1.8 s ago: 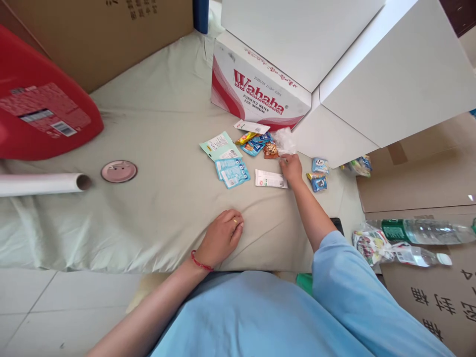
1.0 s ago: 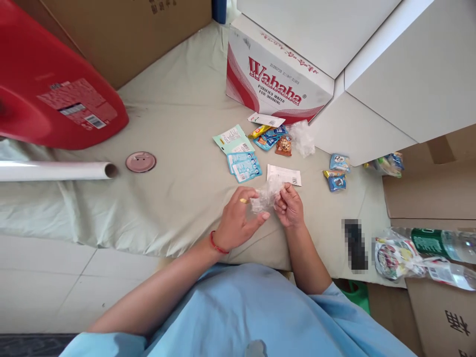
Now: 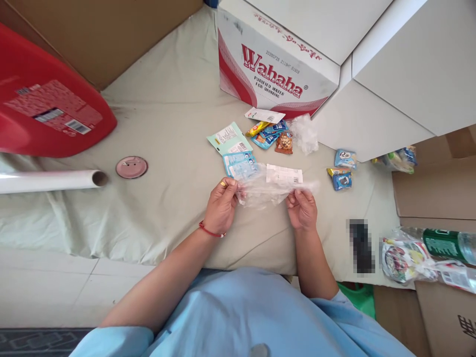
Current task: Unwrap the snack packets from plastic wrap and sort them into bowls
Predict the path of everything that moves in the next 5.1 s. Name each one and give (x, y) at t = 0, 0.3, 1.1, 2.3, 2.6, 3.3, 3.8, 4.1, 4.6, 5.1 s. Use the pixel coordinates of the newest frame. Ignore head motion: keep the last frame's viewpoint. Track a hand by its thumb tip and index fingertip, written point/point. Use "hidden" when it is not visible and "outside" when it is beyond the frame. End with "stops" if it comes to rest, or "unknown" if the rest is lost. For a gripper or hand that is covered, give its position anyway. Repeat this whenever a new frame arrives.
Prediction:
clear plastic wrap sheet: (266, 191) (270, 194) (266, 196) (251, 223) (244, 215) (242, 221) (261, 225) (262, 229) (254, 228) (256, 226)
left hand: (239, 180)/(235, 188) (237, 188)/(234, 189) (235, 177)/(245, 184) (216, 205)/(215, 200) (195, 210)/(197, 195) (219, 278)/(226, 272) (247, 215)/(255, 200) (245, 218)/(249, 198) (239, 216)/(244, 195) (238, 215)/(243, 196)
right hand: (296, 189)/(298, 190) (305, 186)/(304, 190) (306, 195)/(308, 194) (288, 206)/(293, 207) (276, 203)/(279, 205) (290, 183)/(290, 178) (274, 279)/(257, 272) (293, 246)/(281, 235) (279, 153)/(286, 139) (293, 156)/(292, 146)

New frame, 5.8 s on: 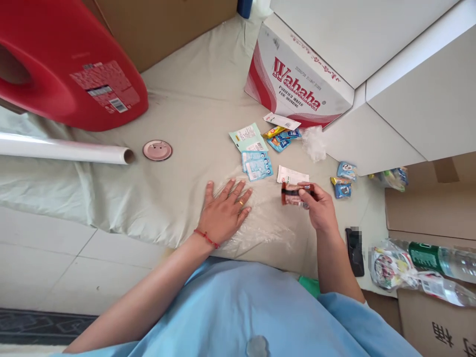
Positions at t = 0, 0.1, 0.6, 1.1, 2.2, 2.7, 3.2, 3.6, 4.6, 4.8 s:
clear plastic wrap sheet: (264, 220) (262, 220) (258, 224) (252, 227) (250, 226) (251, 227) (257, 227) (255, 227) (248, 232) (249, 228)
brown snack packet: (286, 193) (284, 202) (266, 202) (257, 210) (260, 203) (255, 214) stops
yellow snack bar: (274, 132) (274, 132) (274, 132) (274, 132) (274, 132) (274, 132) (272, 133) (292, 131) (244, 198) (254, 199)
left hand: (249, 207)/(254, 191) (249, 207)/(254, 191) (245, 205)/(253, 190) (245, 204)/(252, 190) (245, 205)/(252, 188) (241, 203)/(248, 189) (237, 203)/(244, 187) (237, 203)/(243, 187) (231, 200)/(236, 183) (221, 209)/(236, 197)

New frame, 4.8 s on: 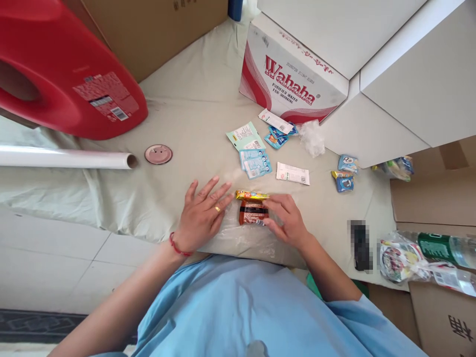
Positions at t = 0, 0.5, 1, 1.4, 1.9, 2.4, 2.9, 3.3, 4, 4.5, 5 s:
clear plastic wrap sheet: (249, 224) (256, 217) (262, 219) (254, 206) (254, 202) (255, 198) (233, 187) (230, 182) (241, 183) (239, 185) (238, 191)
brown snack packet: (253, 213) (253, 213) (253, 213) (253, 213) (253, 213) (253, 213) (254, 204) (253, 197) (253, 196) (253, 197) (259, 206)
yellow snack bar: (252, 195) (258, 196) (265, 198) (260, 195) (260, 195) (260, 195) (252, 185) (248, 184) (260, 181) (255, 186) (251, 188)
left hand: (222, 208)/(236, 195) (202, 211)/(230, 200) (231, 207)/(270, 196) (223, 204)/(218, 206) (228, 203)/(222, 206) (222, 193)/(219, 201) (200, 193)/(198, 192) (256, 216)/(266, 209) (260, 214)/(263, 207) (258, 211)/(265, 200) (258, 209)/(265, 196)
right hand: (263, 223)/(258, 205) (270, 243)/(261, 240) (275, 243)/(271, 245) (283, 215)/(278, 214) (283, 205)/(282, 209) (288, 199)/(286, 197) (257, 193)/(257, 198) (258, 194)/(257, 198) (264, 182)/(261, 175) (263, 189)/(255, 185) (262, 186)/(254, 183)

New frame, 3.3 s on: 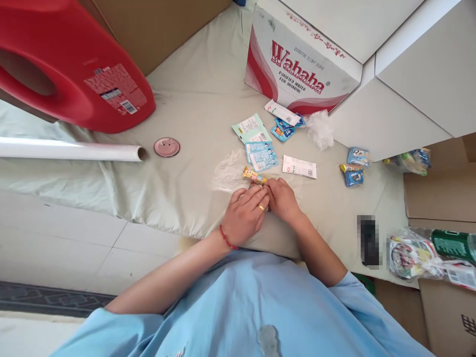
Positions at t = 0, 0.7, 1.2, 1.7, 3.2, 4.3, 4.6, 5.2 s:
clear plastic wrap sheet: (237, 175) (246, 175) (245, 177) (244, 183) (250, 187) (262, 188) (273, 199) (255, 188)
brown snack packet: (259, 189) (259, 189) (258, 189) (264, 199) (255, 194) hidden hidden (259, 198)
yellow snack bar: (254, 177) (266, 173) (261, 178) (257, 180) (266, 186) (263, 186) (264, 183) (248, 180)
left hand: (262, 208)/(272, 201) (266, 207)/(269, 200) (263, 203)/(271, 193) (264, 201)/(271, 189) (239, 186)/(225, 167) (273, 213)/(272, 192) (269, 215)/(271, 192) (266, 216)/(270, 198)
right hand: (264, 186)/(263, 191) (270, 175)/(267, 167) (269, 181)/(261, 177) (268, 178)/(260, 175) (262, 206)/(246, 191) (273, 213)/(262, 210) (290, 202)/(295, 196) (261, 185)/(260, 185)

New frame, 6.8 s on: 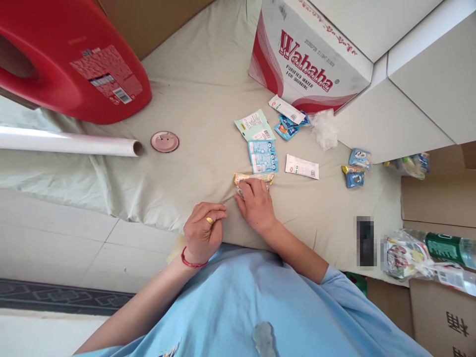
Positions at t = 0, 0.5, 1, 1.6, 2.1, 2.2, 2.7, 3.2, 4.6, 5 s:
clear plastic wrap sheet: (251, 182) (260, 221) (264, 210) (383, 192) (380, 187) (380, 185) (376, 178) stops
brown snack packet: (248, 188) (263, 227) (266, 214) (387, 194) (383, 188) (382, 187) (378, 180) stops
yellow snack bar: (254, 178) (253, 210) (259, 201) (386, 184) (365, 176) (366, 175) (371, 176) stops
clear plastic wrap sheet: hidden hidden hidden hidden hidden hidden (331, 131) (342, 160) (297, 176) (297, 165)
left hand: (220, 214)/(228, 219) (248, 221)/(243, 189) (252, 206)/(249, 192) (248, 207)/(250, 203) (249, 206)/(252, 202) (249, 206)/(252, 202) (248, 206)/(252, 203) (249, 206)/(253, 205) (286, 186)/(281, 189) (279, 163)/(270, 167)
right hand: (237, 195)/(235, 185) (263, 211)/(264, 206) (275, 202)/(271, 192) (391, 188)/(397, 189) (367, 168)/(365, 168) (375, 168)/(370, 168) (331, 136)/(337, 122) (345, 150)/(338, 150) (319, 170)/(307, 167) (309, 172)/(311, 172)

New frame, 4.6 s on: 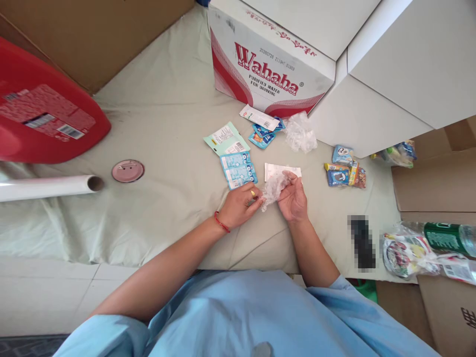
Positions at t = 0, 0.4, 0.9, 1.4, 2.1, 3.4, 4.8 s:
clear plastic wrap sheet: (275, 186) (272, 175) (263, 189) (263, 192) (259, 193) (254, 174) (259, 196)
left hand: (265, 198)/(262, 202) (251, 177)/(245, 181) (253, 177)/(246, 183) (247, 175)/(251, 182) (251, 180)/(261, 187) (202, 148)/(214, 156) (259, 191)/(257, 180)
right hand: (295, 177)/(285, 175) (287, 180)/(290, 179) (279, 183)/(278, 181) (286, 181)/(286, 173) (273, 186)/(274, 186) (296, 184)/(296, 181) (259, 188)/(258, 189)

